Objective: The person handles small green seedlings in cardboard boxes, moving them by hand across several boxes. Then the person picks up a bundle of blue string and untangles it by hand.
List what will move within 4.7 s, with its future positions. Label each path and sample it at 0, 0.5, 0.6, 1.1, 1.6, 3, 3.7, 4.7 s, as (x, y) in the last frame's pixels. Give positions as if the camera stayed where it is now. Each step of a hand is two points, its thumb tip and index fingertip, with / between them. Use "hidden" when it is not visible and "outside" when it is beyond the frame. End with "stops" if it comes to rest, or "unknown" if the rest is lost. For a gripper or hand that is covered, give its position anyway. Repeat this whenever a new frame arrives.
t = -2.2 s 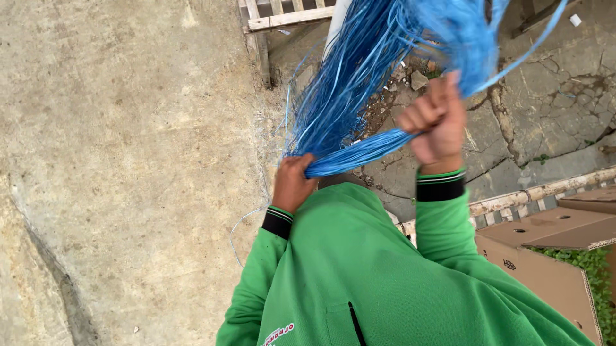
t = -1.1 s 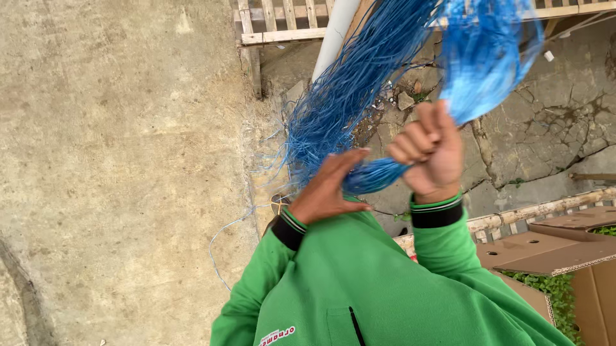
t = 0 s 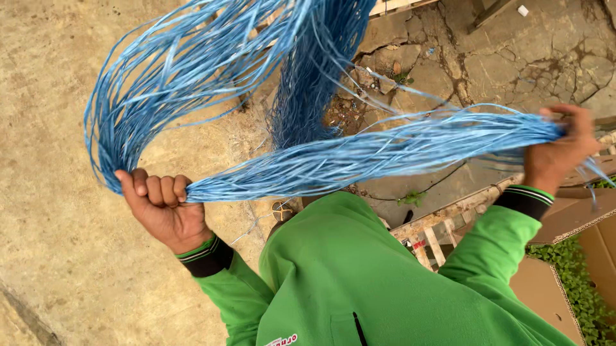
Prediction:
bundle of blue string: (260, 135) (302, 109) (315, 99) (319, 91) (317, 78) (314, 90) (301, 110) (339, 82)
left hand: (116, 179)/(142, 196) (89, 174)/(116, 196) (84, 180)/(106, 195) (120, 148)/(144, 175) (206, 141)/(221, 164) (120, 176)/(143, 194) (260, 169)/(220, 168) (359, 115)/(346, 125)
right hand: (543, 121)/(548, 117) (559, 136)/(573, 130) (559, 139)/(575, 134) (498, 156)/(516, 145) (344, 168)/(343, 133) (535, 116)/(539, 115) (467, 126)/(470, 113) (439, 127)/(439, 118)

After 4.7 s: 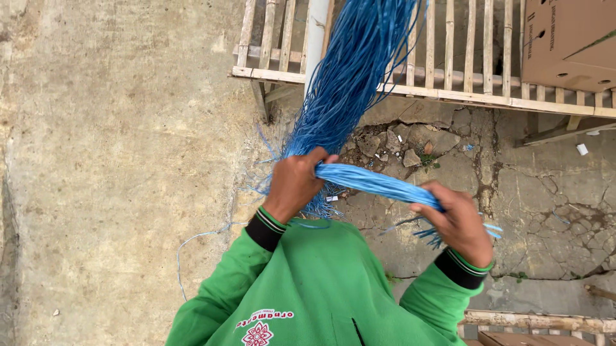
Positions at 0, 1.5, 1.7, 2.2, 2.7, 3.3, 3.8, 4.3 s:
bundle of blue string: (332, 125) (328, 135) (327, 140) (327, 137) (324, 135) (326, 145) (320, 164) (321, 165)
left hand: (337, 161)/(323, 164) (337, 199)/(357, 183) (331, 195)/(351, 178) (335, 191)/(345, 175) (342, 209)/(361, 181) (346, 219)/(350, 175) (325, 232)/(316, 221) (310, 238)/(309, 226)
right hand: (410, 205)/(416, 198) (425, 188)/(409, 174) (504, 199)/(473, 210) (559, 276)/(552, 271) (427, 180)/(421, 168) (367, 204)/(359, 192) (361, 218)/(359, 205) (345, 242)/(337, 222)

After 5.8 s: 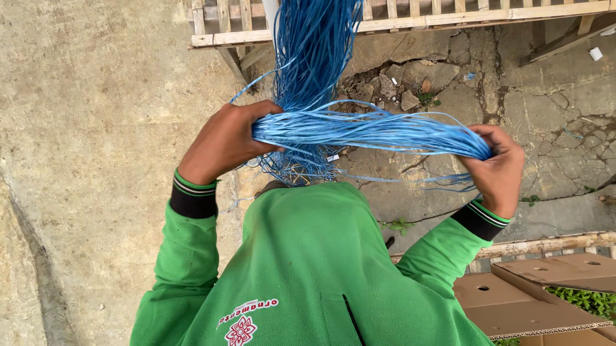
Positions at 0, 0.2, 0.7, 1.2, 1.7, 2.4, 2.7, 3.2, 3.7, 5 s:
bundle of blue string: (318, 120) (316, 111) (295, 101) (291, 95) (274, 96) (315, 48) (340, 31) (318, 47) (330, 66) outside
left hand: (278, 146)/(280, 121) (237, 128)/(246, 110) (257, 108)/(254, 100) (231, 108)/(229, 106) (182, 103)/(178, 109) (291, 157)/(297, 139) (273, 141)/(284, 123) (238, 140)/(248, 131) (267, 157)/(274, 143) (334, 193)/(332, 195)
right hand: (460, 147)/(469, 131) (511, 142)/(519, 136) (432, 134)/(442, 122) (331, 165)/(335, 164) (494, 140)/(490, 149) (368, 178)/(392, 121) (334, 174)/(333, 155) (416, 184)/(422, 179) (429, 178)/(423, 180) (357, 207)/(354, 196)

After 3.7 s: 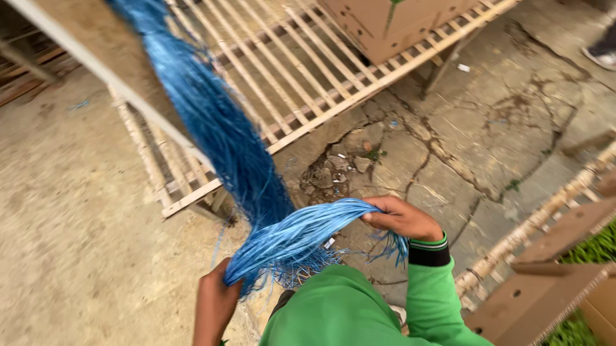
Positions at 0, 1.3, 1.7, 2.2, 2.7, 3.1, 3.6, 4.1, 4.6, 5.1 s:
bundle of blue string: (250, 183) (231, 139) (243, 162) (265, 193) (263, 200) (262, 202) (260, 190) (260, 199) (238, 225) (226, 237)
left hand: (239, 274)/(240, 259) (309, 273)/(311, 276) (338, 288)/(340, 272) (297, 259)/(299, 258) (281, 248)/(277, 244) (259, 242)/(253, 232) (279, 241)/(245, 220) (291, 270)/(236, 224) (210, 289)/(170, 261) outside/(172, 321)
right hand: (363, 216)/(363, 221) (314, 268)/(311, 261) (282, 270)/(283, 272) (302, 243)/(289, 241) (305, 239)/(302, 246) (305, 222)/(302, 216) (297, 244)/(289, 238) (300, 221)/(289, 203) (318, 192)/(302, 182) (344, 163)/(339, 157)

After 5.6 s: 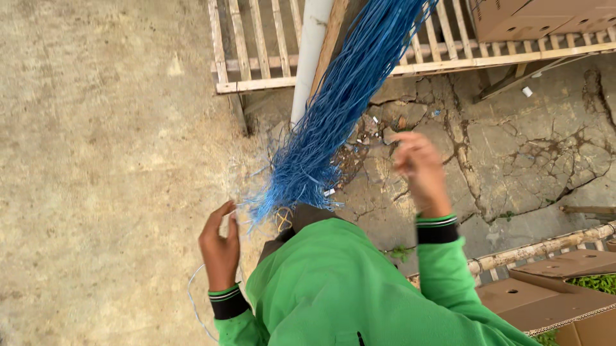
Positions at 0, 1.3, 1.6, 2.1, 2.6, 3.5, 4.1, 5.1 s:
single blue string strand: hidden hidden hidden (359, 72) (345, 93) (320, 144) (289, 180) (204, 222)
left hand: (234, 216)/(232, 202) (162, 249)/(158, 243) (199, 233)/(197, 224) (205, 236)/(206, 228) (258, 198)/(257, 183) (224, 205)/(221, 194) (102, 289)/(124, 273) outside/(125, 339)
right hand: (405, 146)/(400, 145) (424, 123)/(425, 113) (358, 99)/(360, 78) (351, 79)/(353, 71) (321, 137)/(318, 130) (380, 111)/(369, 107) (443, 83)/(433, 86) (284, 162)/(275, 138)

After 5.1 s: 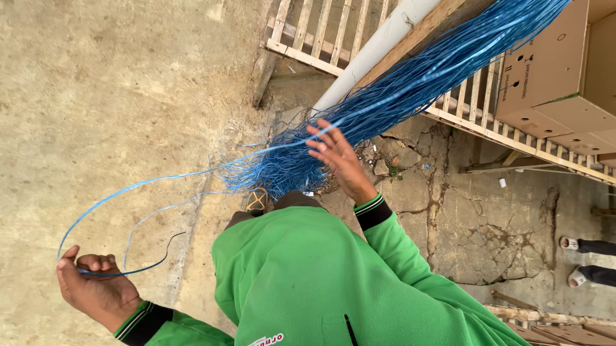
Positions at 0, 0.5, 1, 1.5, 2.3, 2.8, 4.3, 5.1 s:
single blue string strand: (207, 171) (272, 190) (394, 139) (378, 147) (183, 213) (234, 178) (316, 179) (288, 174)
left hand: (62, 260)/(76, 252) (51, 289)/(62, 278) (92, 237)/(98, 232) (281, 223)/(296, 192) outside (12, 300)/(31, 320) (178, 208)/(198, 216) (114, 162)/(134, 145)
right hand: (321, 147)/(319, 122) (427, 122)/(414, 115) (398, 117)/(392, 98) (286, 238)/(272, 244) (440, 109)/(430, 110) (372, 159)/(376, 165) (395, 146)/(377, 144) (385, 154)/(372, 147)

